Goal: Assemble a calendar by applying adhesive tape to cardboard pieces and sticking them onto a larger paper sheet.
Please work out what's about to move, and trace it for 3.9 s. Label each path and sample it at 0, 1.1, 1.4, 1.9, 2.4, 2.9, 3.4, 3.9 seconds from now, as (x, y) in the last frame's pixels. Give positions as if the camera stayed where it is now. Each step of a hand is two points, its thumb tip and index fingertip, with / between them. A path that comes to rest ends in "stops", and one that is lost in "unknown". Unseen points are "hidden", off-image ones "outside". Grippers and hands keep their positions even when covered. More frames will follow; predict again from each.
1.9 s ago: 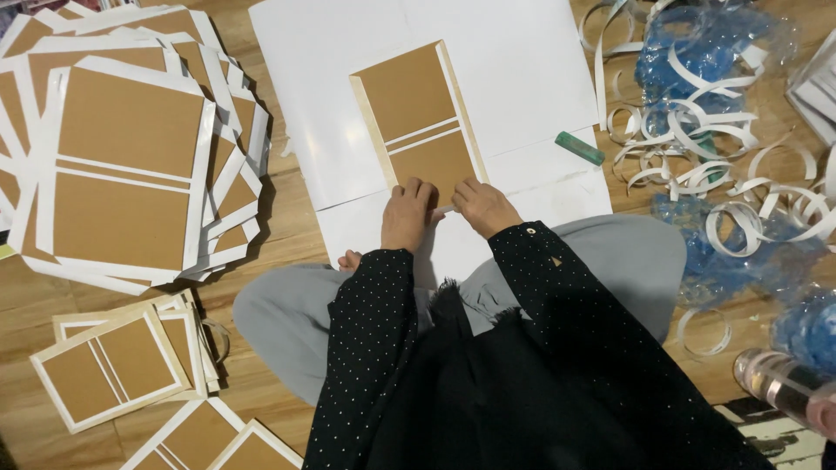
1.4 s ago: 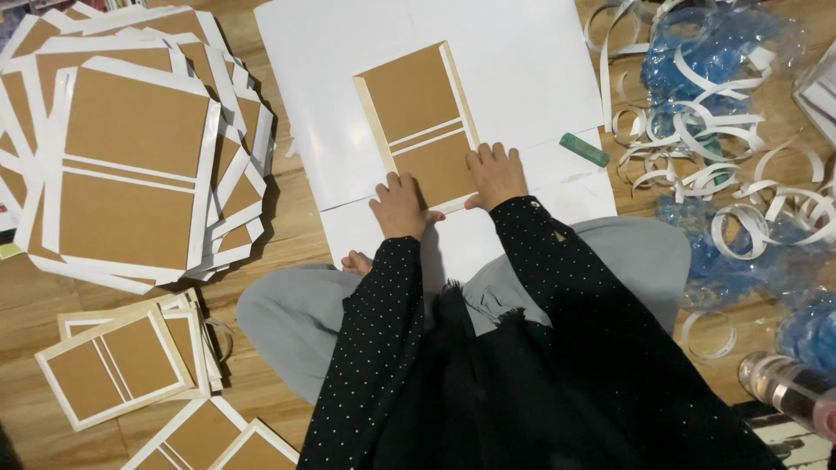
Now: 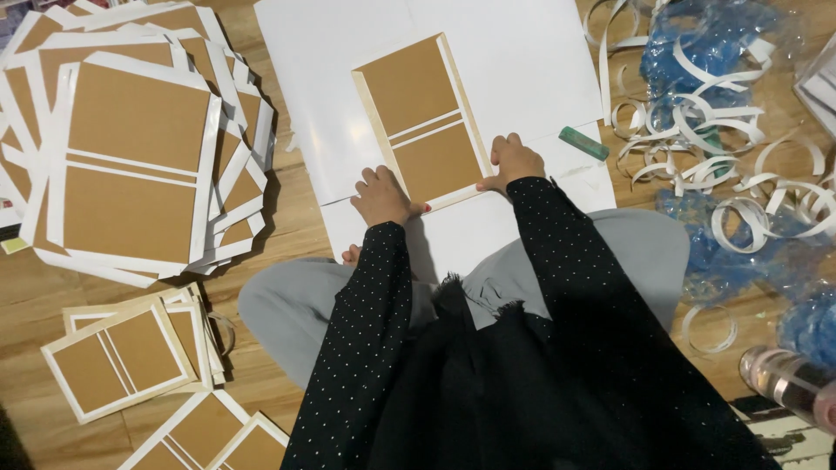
cardboard calendar base with cream folded edges: (425, 128) (440, 114) (433, 142) (435, 111) (444, 108) (448, 109) (422, 102) (433, 104)
white tape backing strip: hidden hidden hidden hidden (488, 185) (486, 190) (590, 151) hidden
left hand: (425, 210)/(389, 183) (398, 159)/(382, 136) (356, 130)/(379, 120) (418, 184)/(415, 193) (422, 184)/(424, 190) (427, 182)/(429, 191) (402, 175)/(406, 179) (414, 177)/(416, 180)
right hand: (479, 189)/(496, 165) (478, 188)/(481, 176) (508, 133)/(519, 98) (495, 160)/(494, 145) (435, 208)/(439, 205) (433, 205)/(440, 204) (649, 149)/(650, 148) (475, 169)/(473, 163)

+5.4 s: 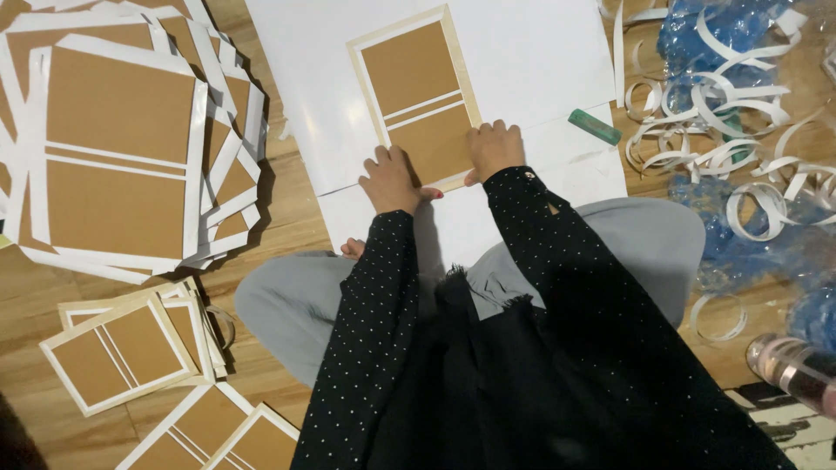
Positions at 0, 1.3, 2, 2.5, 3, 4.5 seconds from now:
cardboard calendar base with cream folded edges: (422, 110) (426, 105) (427, 108) (427, 100) (435, 99) (440, 113)
small green rectangular tool: (594, 127) (451, 188) (444, 180) (485, 190) (560, 154) (516, 118)
left hand: (438, 197)/(399, 161) (424, 193)/(410, 191) (419, 192)/(409, 192) (405, 178)/(407, 185) (406, 185)/(402, 173) (460, 164)/(461, 124)
right hand: (465, 184)/(478, 140) (454, 200)/(453, 184) (445, 190)/(448, 177) (481, 201)/(483, 179) (502, 169)/(512, 159) (528, 130)/(530, 123)

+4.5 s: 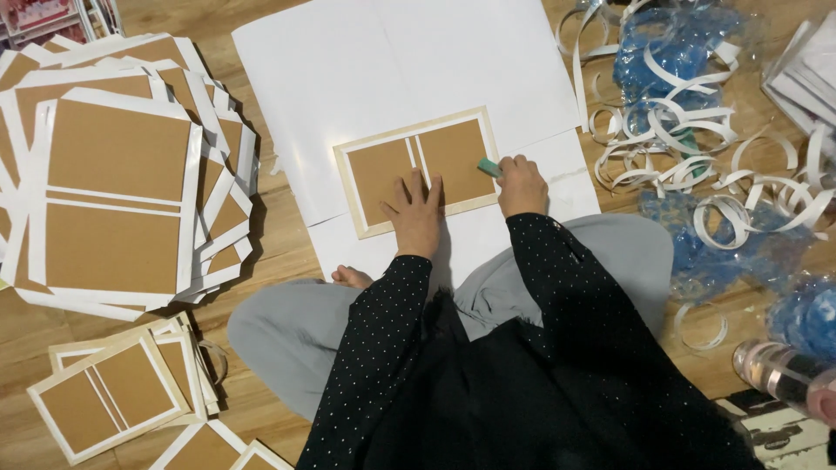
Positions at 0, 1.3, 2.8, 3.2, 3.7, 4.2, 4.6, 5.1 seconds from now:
cardboard calendar base with cream folded edges: (418, 168) (416, 174) (436, 171) (469, 222) (458, 216) (459, 193) (455, 192) (420, 170)
small green rectangular tool: (490, 168) (510, 199) (511, 207) hidden hidden hidden hidden (512, 210)
left hand: (439, 213)/(438, 177) (353, 208)/(335, 201) (388, 218)/(381, 201) (399, 245)/(409, 252) (399, 234)/(399, 230) (404, 227)/(394, 215) (404, 221)/(392, 213) (372, 211)/(356, 197)
right hand: (502, 179)/(503, 172) (515, 203)/(514, 187) (513, 200)/(519, 173) (513, 189)/(521, 178) (516, 187)/(520, 174) (521, 185)/(524, 170) (523, 178)/(530, 162) (515, 186)/(532, 170)

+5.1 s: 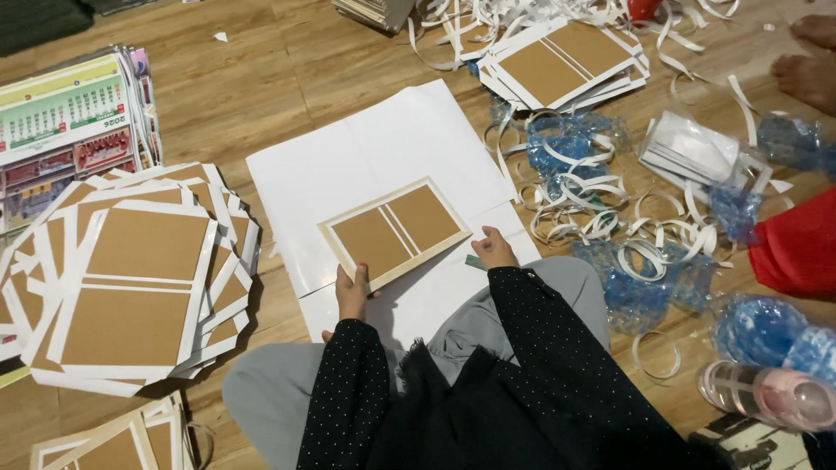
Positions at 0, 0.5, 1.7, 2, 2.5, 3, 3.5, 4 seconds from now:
cardboard calendar base with cream folded edges: (397, 231) (401, 230) outside outside (91, 349) (358, 266) outside outside
small green rectangular tool: (475, 261) (476, 265) (462, 258) (458, 276) (468, 284) stops
left hand: (361, 263)/(348, 257) (363, 263)/(357, 261) outside outside (162, 408)/(145, 412) (294, 312)/(293, 302) outside (159, 358)/(148, 384)
right hand: (474, 241)/(486, 230) (473, 251)/(471, 246) (454, 262)/(458, 253) (455, 266)/(457, 265) (463, 270)/(466, 268) (467, 272)/(469, 271) (455, 271)/(460, 271) (458, 270)/(463, 268)

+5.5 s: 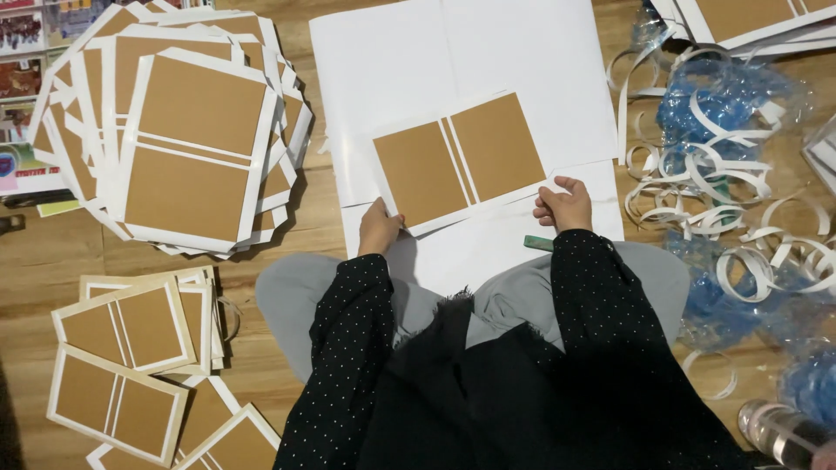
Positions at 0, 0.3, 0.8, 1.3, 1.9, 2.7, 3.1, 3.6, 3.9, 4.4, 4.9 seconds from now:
cardboard calendar base with white flaps: (458, 162) (458, 160) (475, 157) (473, 157) (474, 158) (456, 182) (449, 192) (434, 165) stops
left hand: (403, 219)/(382, 203) (398, 215)/(377, 197) (395, 210)/(383, 189) (389, 208)/(380, 189) (394, 207)/(387, 189) (428, 206)/(407, 174) (458, 234)/(449, 187) (486, 203)/(475, 167) (476, 227)/(474, 189) (472, 229)/(476, 189) (460, 227)/(474, 191)
right hand: (540, 191)/(556, 183) (539, 193)/(553, 182) (546, 188)/(565, 174) (543, 194)/(557, 186) (543, 196)/(558, 186) (531, 208)/(545, 196) (533, 198)/(542, 198) (489, 243)/(486, 246) (507, 218)/(509, 206) (516, 206)/(514, 211) (532, 200)/(533, 201)

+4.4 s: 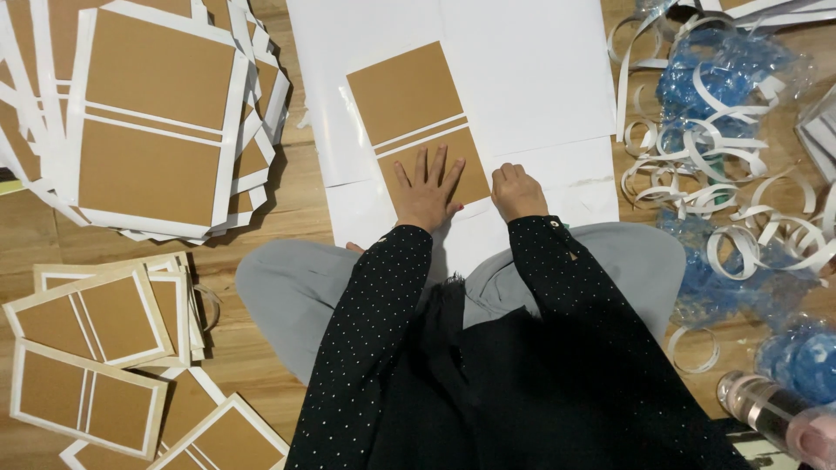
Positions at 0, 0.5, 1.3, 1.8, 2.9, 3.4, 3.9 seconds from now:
thin roll of white tape: (734, 253) (734, 253) (734, 253) hidden (516, 207) (516, 181) (533, 208)
left hand: (459, 204)/(463, 161) (447, 201)/(461, 163) (444, 190)/(433, 140) (453, 184)/(429, 141) (501, 182)/(507, 169) (494, 189)/(493, 185) (463, 214)/(440, 169)
right hand: (504, 179)/(502, 184) (520, 173)/(522, 174) (499, 192)/(489, 178) (715, 228)/(718, 230) (553, 192)/(527, 203) (509, 192)/(511, 170) (512, 190)/(517, 185)

